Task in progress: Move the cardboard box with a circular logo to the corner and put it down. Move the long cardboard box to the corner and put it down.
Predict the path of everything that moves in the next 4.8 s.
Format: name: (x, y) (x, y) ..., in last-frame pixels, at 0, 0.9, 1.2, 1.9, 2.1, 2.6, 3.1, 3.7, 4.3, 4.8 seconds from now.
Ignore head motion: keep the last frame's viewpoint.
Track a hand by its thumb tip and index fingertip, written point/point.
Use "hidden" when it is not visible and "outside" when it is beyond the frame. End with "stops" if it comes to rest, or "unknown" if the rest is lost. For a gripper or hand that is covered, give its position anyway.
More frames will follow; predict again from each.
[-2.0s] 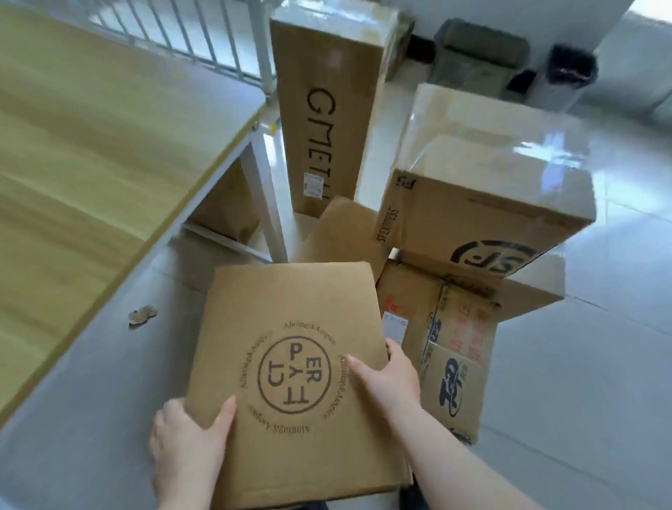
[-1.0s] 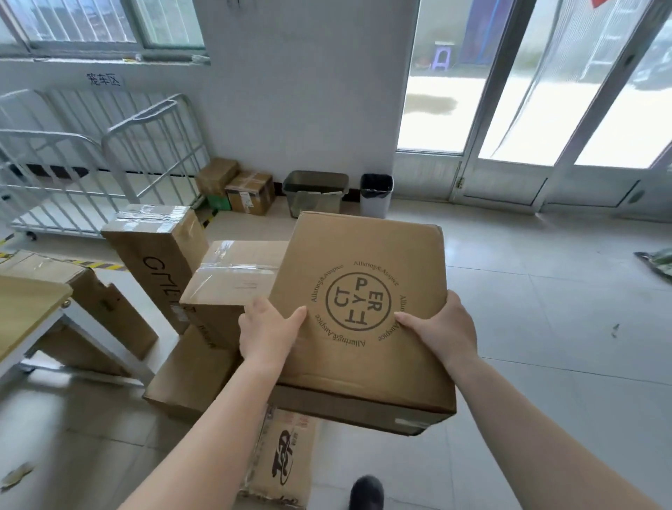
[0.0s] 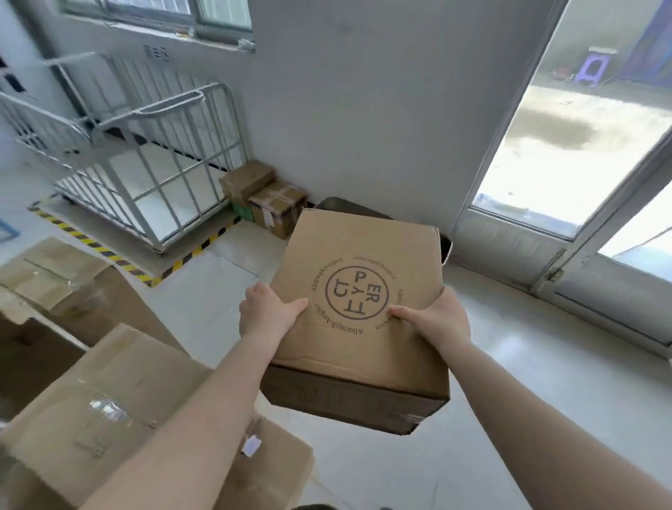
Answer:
cardboard box with circular logo: (357, 315) (296, 178) (281, 156) (267, 165) (277, 172) (281, 177) (274, 172) stops
left hand: (305, 297)/(268, 289) (269, 152)/(250, 156) (253, 128)/(239, 132) (249, 144)/(238, 145) (257, 150)/(247, 150) (260, 156)/(252, 156) (227, 131)/(220, 134) (170, 114)/(157, 117) (172, 197)/(158, 210) (180, 240)/(169, 260)
right hand: (387, 305)/(426, 291) (309, 151)/(328, 150) (290, 131)/(306, 132) (267, 151)/(287, 155) (275, 163)/(294, 167) (276, 170)/(296, 171) (249, 127)/(257, 130) (180, 109)/(172, 111) (152, 183)/(131, 192) (151, 240)/(129, 258)

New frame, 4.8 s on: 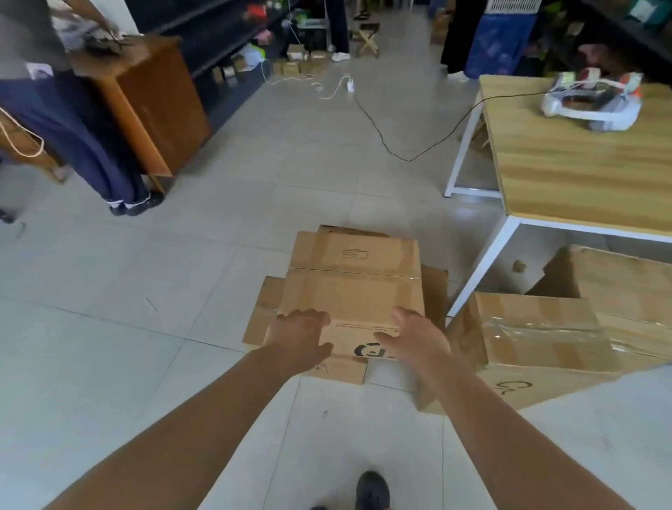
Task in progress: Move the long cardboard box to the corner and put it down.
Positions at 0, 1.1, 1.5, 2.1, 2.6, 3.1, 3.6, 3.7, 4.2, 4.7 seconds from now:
long taped cardboard box: (525, 347) (514, 346) (510, 352) (540, 355) (634, 499) outside outside outside outside outside
left hand: (333, 336)/(331, 312) (489, 315)/(479, 320) (509, 328)/(477, 310) (537, 314)/(506, 298) (655, 441)/(632, 398) outside outside outside outside outside
right hand: (376, 329)/(388, 309) (569, 333)/(597, 330) (580, 341)/(601, 343) (625, 359)/(651, 378) outside outside unknown

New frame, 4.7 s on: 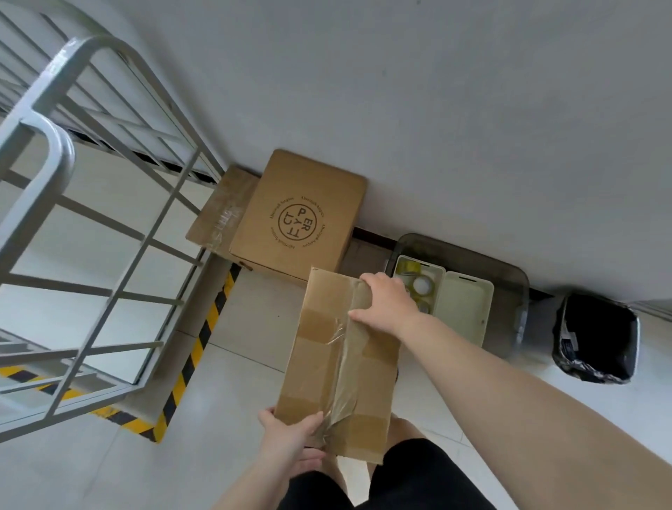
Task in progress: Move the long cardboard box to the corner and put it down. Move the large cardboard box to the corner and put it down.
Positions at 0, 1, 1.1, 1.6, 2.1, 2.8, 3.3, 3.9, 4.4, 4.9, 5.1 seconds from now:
long taped cardboard box: (341, 363) (359, 396) (359, 391) (362, 367) (404, 344) (421, 213) (411, 203) (424, 201) hidden hidden hidden
left hand: (324, 418)/(284, 408) (330, 421)/(307, 403) (339, 415)/(314, 389) (358, 326)/(337, 300) (396, 310)/(377, 273) (396, 191)/(388, 176) (399, 171)/(366, 158) (257, 247)/(233, 231) outside unknown
right hand: (345, 310)/(358, 276) (377, 326)/(400, 305) (369, 326)/(396, 298) (379, 326)/(407, 313) (427, 314)/(453, 303) (439, 194)/(458, 185) (425, 174)/(460, 171) (273, 233)/(271, 195) outside unknown

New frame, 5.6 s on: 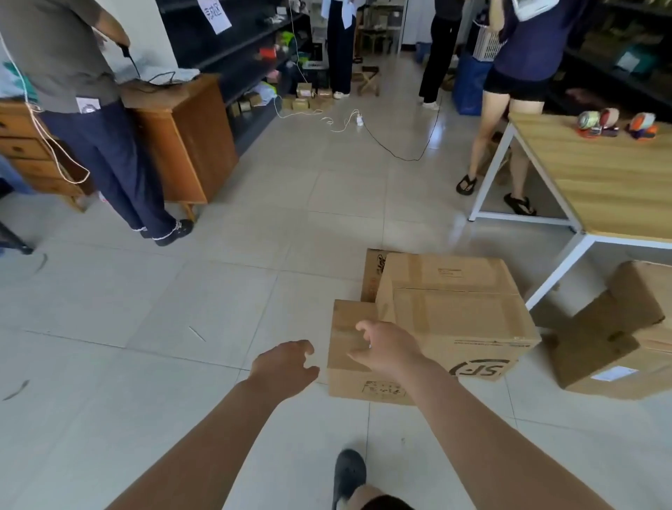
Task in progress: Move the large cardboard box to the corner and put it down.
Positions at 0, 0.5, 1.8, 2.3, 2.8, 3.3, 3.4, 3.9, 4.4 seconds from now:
large plain cardboard box: (491, 327) (491, 327) (491, 327) (491, 327) (491, 327) (477, 321) (476, 320) (491, 346) (503, 359)
left hand: (318, 362)/(314, 345) (311, 280)/(309, 277) (522, 308)/(514, 302) (587, 306)/(576, 302) (549, 331)/(532, 327) (492, 347)/(478, 339) (493, 350)/(478, 338) (499, 360)/(471, 348) (505, 372)/(473, 367)
right hand: (350, 347)/(356, 324) (342, 274)/(350, 265) (571, 316)/(580, 313) (618, 316)/(618, 315) (555, 328)/(552, 326) (495, 341)/(506, 344) (494, 342)/(505, 345) (526, 375)/(536, 377) (543, 392)/(549, 395)

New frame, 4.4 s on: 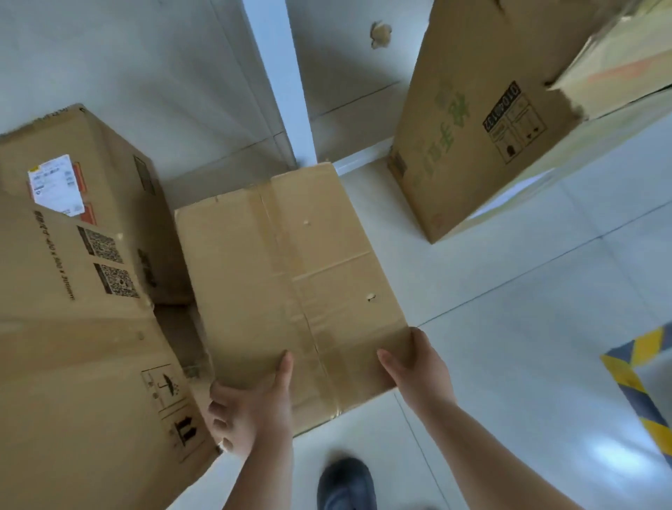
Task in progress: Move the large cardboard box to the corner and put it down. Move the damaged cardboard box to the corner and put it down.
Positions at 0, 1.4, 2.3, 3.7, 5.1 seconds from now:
large plain cardboard box: (292, 300) outside outside hidden hidden
damaged flat cardboard box: (609, 47) (609, 47) (609, 47) (609, 47) outside
left hand: (287, 354)/(214, 384) outside outside unknown
right hand: (381, 348)/(400, 331) outside outside unknown

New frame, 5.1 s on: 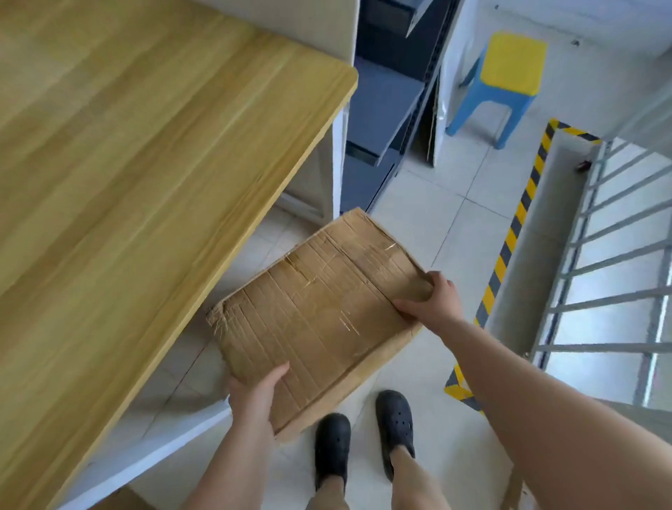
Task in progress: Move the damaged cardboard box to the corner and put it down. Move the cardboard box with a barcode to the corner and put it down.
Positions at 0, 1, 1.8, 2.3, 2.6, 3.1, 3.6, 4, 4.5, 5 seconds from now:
damaged flat cardboard box: (323, 321) outside hidden outside outside outside outside outside hidden hidden
left hand: (292, 360)/(249, 366) outside unknown

